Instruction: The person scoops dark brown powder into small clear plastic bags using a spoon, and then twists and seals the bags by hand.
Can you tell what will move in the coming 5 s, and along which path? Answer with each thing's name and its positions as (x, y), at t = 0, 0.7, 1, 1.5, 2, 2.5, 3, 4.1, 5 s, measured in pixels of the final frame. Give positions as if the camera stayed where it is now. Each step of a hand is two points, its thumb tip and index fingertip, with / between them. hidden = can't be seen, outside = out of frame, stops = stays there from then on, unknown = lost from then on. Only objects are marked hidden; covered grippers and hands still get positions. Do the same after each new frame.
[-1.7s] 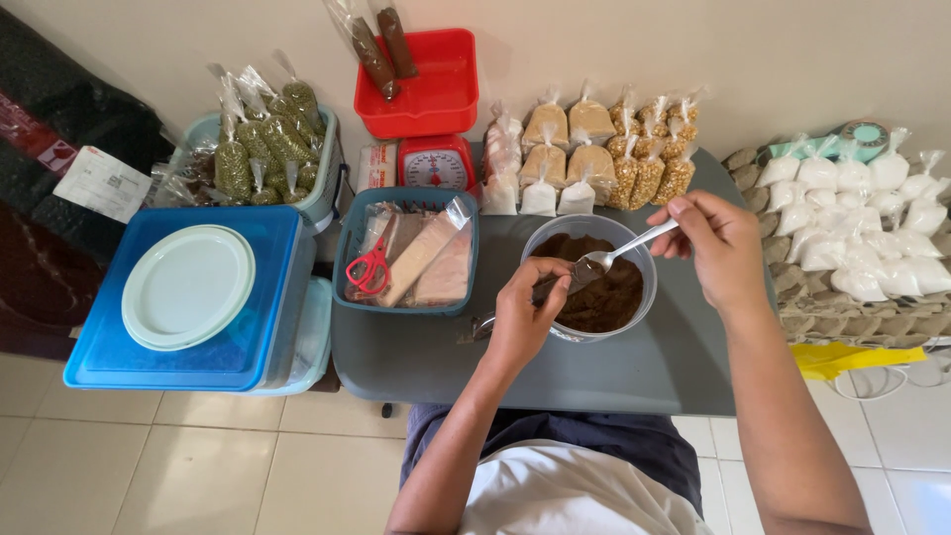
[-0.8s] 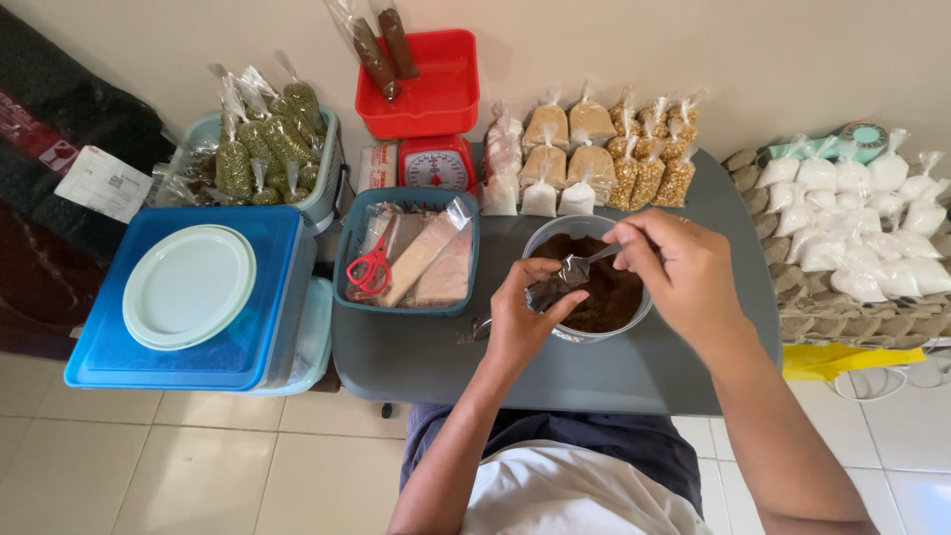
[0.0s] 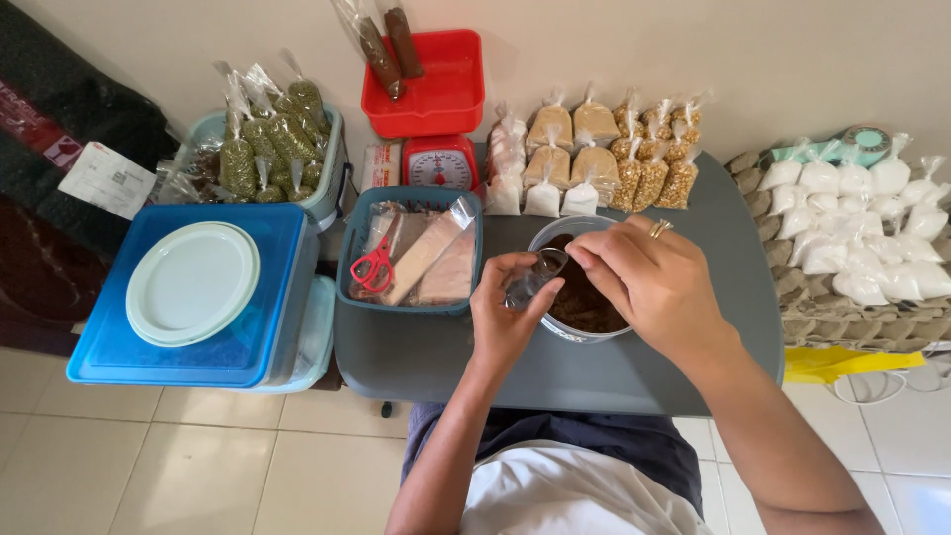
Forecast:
metal spoon: (556, 260) (569, 248) (592, 238) (647, 247) (643, 257) (636, 269) (626, 267) (603, 286) (657, 259)
narrow clear plastic bag of brown powder: (523, 287) (536, 275) (532, 270) (506, 255) (494, 261) (501, 262) (480, 273) (528, 286) (528, 287)
left hand: (556, 283)/(529, 262) (532, 270)/(523, 256) (526, 267)/(521, 256) (487, 235)/(482, 235) (488, 223)/(477, 216) (492, 236)/(482, 229) (476, 242)/(472, 235) (545, 269)/(550, 260) (548, 274)/(553, 266)
right hand: (581, 246)/(582, 254) (592, 256)/(584, 257) (632, 241)/(614, 238) (705, 224)/(680, 232) (696, 240)/(673, 245) (673, 253)/(655, 256) (658, 248)/(642, 256) (621, 269)/(612, 279) (712, 239)/(686, 247)

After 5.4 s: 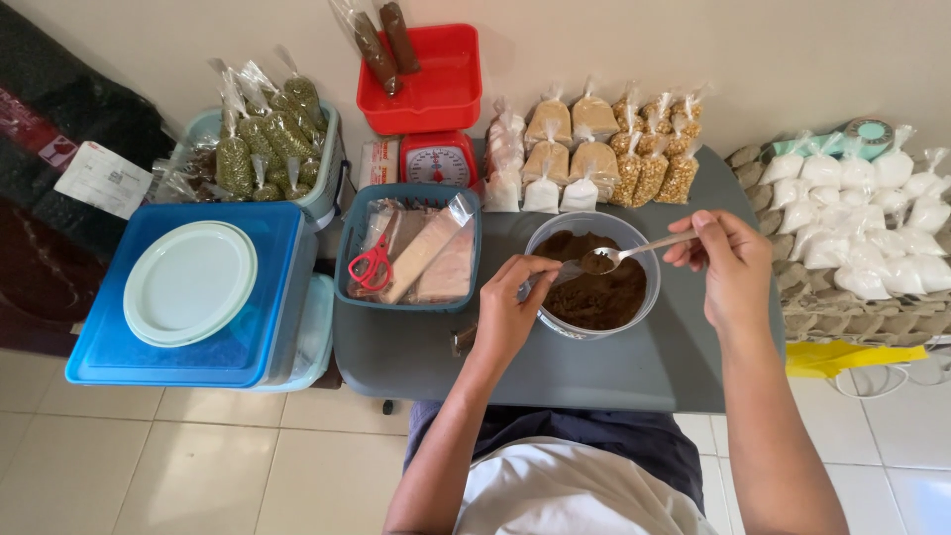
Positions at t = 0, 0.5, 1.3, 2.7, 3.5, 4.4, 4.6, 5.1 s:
metal spoon: (639, 248) (636, 248) (628, 259) (584, 266) (598, 261) (660, 253) (647, 259) (621, 279)
narrow clear plastic bag of brown powder: (526, 291) (529, 291) (533, 291) (539, 291) (542, 273) (514, 271) (508, 256) (505, 259)
left hand: (551, 274)/(559, 267) (556, 274)/(563, 264) (568, 275)/(568, 268) (585, 280)/(564, 247) (573, 269)/(562, 232) (526, 234)/(507, 203) (511, 229)/(489, 199) (506, 225)/(487, 200)
right hand: (698, 214)/(673, 227) (688, 212)/(666, 226) (664, 217)/(644, 230) (592, 230)/(593, 246) (611, 231)/(604, 241) (712, 213)/(682, 226) (699, 225)/(673, 232) (653, 247)/(644, 249)

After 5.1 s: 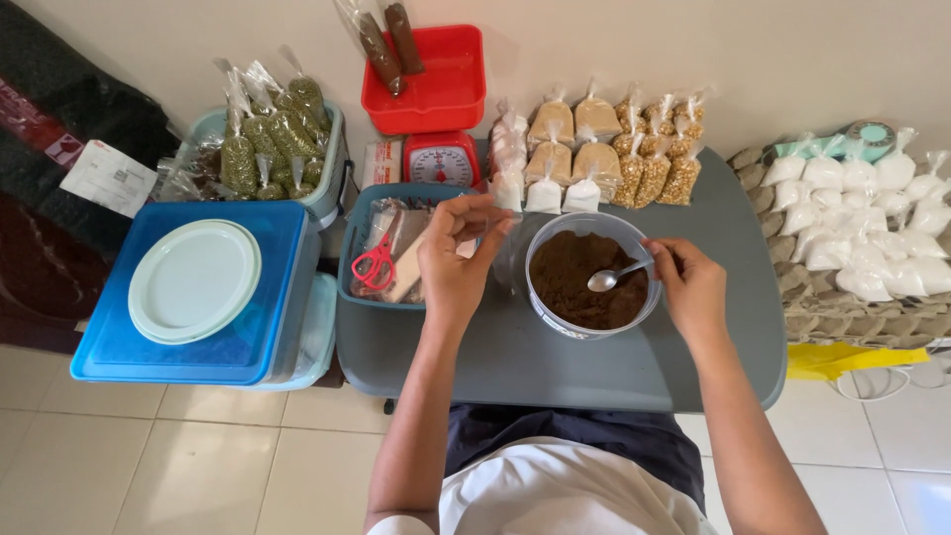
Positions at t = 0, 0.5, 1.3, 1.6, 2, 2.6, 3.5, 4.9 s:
narrow clear plastic bag of brown powder: (508, 256) (509, 252) (528, 257) (536, 223) (546, 206) (523, 228) (516, 256) (518, 258)
left hand: (509, 222)/(491, 197) (518, 217)/(497, 191) (544, 296)/(525, 249) (529, 295)/(520, 272) (521, 313)/(511, 278) (509, 303)/(499, 291) (500, 307)/(483, 262) (512, 292)/(509, 279)
right hand: (655, 246)/(646, 248) (641, 246)/(663, 225) (529, 217)/(522, 227) (529, 192)/(522, 203) (539, 176)/(529, 187) (514, 206)/(507, 216) (507, 243)/(503, 240) (514, 251)/(517, 244)

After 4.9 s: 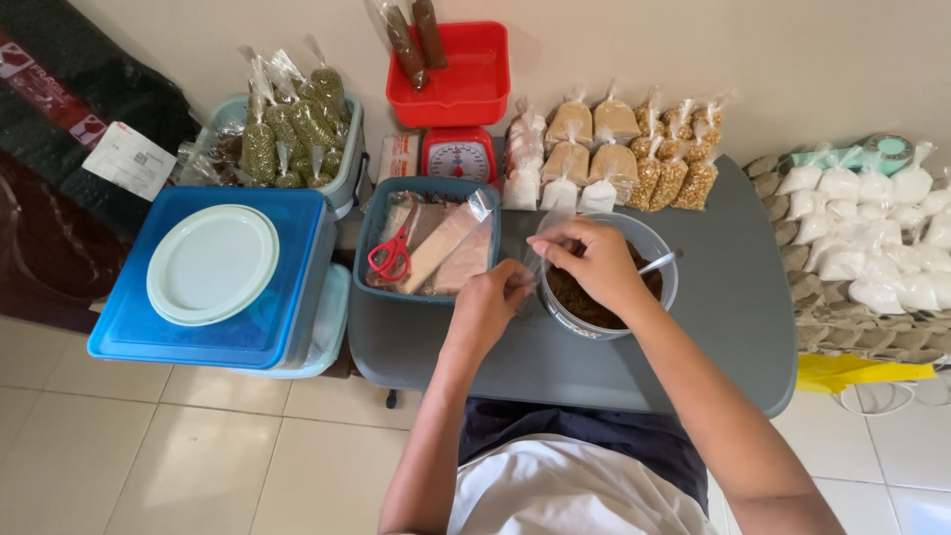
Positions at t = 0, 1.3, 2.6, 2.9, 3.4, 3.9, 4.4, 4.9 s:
metal spoon: (652, 266) (652, 266) (644, 276) (651, 272) (721, 228) (710, 220) (700, 221) (692, 222)
narrow clear plastic bag of brown powder: (536, 256) (546, 253) (554, 265) (557, 266) (566, 269) (567, 269) (572, 271) (564, 267)
left hand: (528, 290)/(525, 276) (545, 261)/(534, 248) (562, 271)/(565, 264) (570, 269)/(563, 259) (574, 274)/(574, 264) (578, 276)/(577, 267) (579, 276)/(578, 267) (596, 268)/(589, 253)
right hand: (534, 248)/(537, 241) (659, 239)/(679, 229) (642, 269)/(633, 275) (671, 257)/(655, 260) (776, 205)/(746, 217) (748, 186)/(723, 202) (720, 187)/(695, 205) (693, 182)/(672, 206)

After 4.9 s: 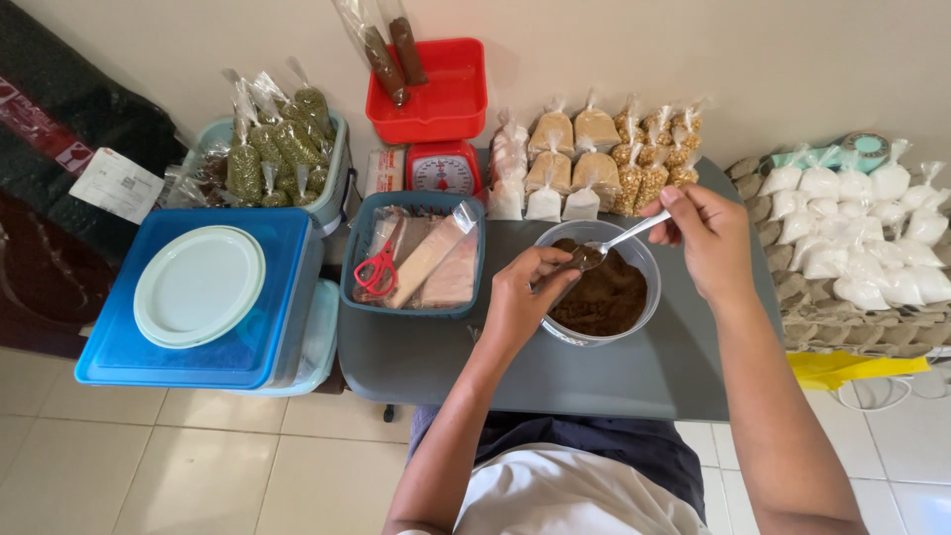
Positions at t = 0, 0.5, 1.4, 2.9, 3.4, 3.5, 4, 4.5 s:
metal spoon: (624, 236) (613, 238) (641, 212) (614, 295) (658, 266) (673, 253) (659, 227) (654, 226)
narrow clear plastic bag of brown powder: (547, 275) (555, 274) (547, 271) (554, 275) (559, 277) stops
left hand: (578, 275)/(570, 260) (586, 271)/(575, 249) (550, 247)/(554, 238) (562, 251)/(565, 240) (569, 255)/(572, 242) (567, 260)/(571, 247) stops
right hand: (668, 188)/(649, 211) (643, 190)/(630, 213) (713, 177)/(690, 190) (643, 266)/(628, 280) (712, 236)/(688, 247) (732, 224)/(711, 229) (725, 182)/(700, 200) (714, 178)/(694, 199)

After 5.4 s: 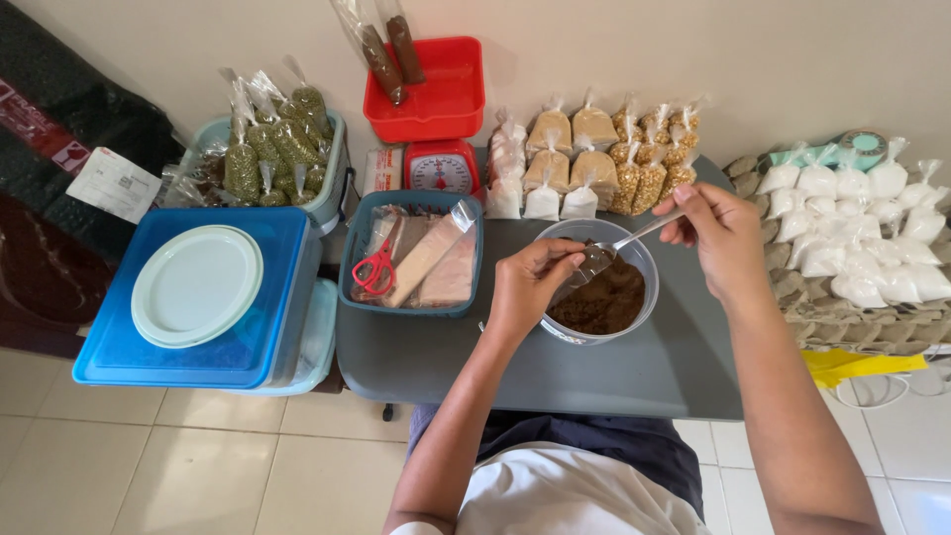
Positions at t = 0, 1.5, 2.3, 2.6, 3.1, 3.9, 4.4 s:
metal spoon: (635, 236) (596, 245) (669, 216) (628, 262) (614, 283) (632, 268) (632, 268)
narrow clear plastic bag of brown powder: (566, 279) (554, 275) (534, 276) (512, 275) (507, 277) (509, 289) (513, 254)
left hand: (579, 258)/(583, 246) (563, 257)/(563, 231) (533, 247)/(529, 231) (504, 248)/(499, 232) (510, 250)/(505, 229) (515, 290)/(487, 243) (531, 306)/(518, 279)
right hand: (679, 186)/(661, 208) (609, 225)/(602, 239) (765, 187)/(734, 207) (670, 238)/(656, 242) (635, 269)/(651, 247) (517, 273)/(519, 267) (514, 214)/(521, 219)

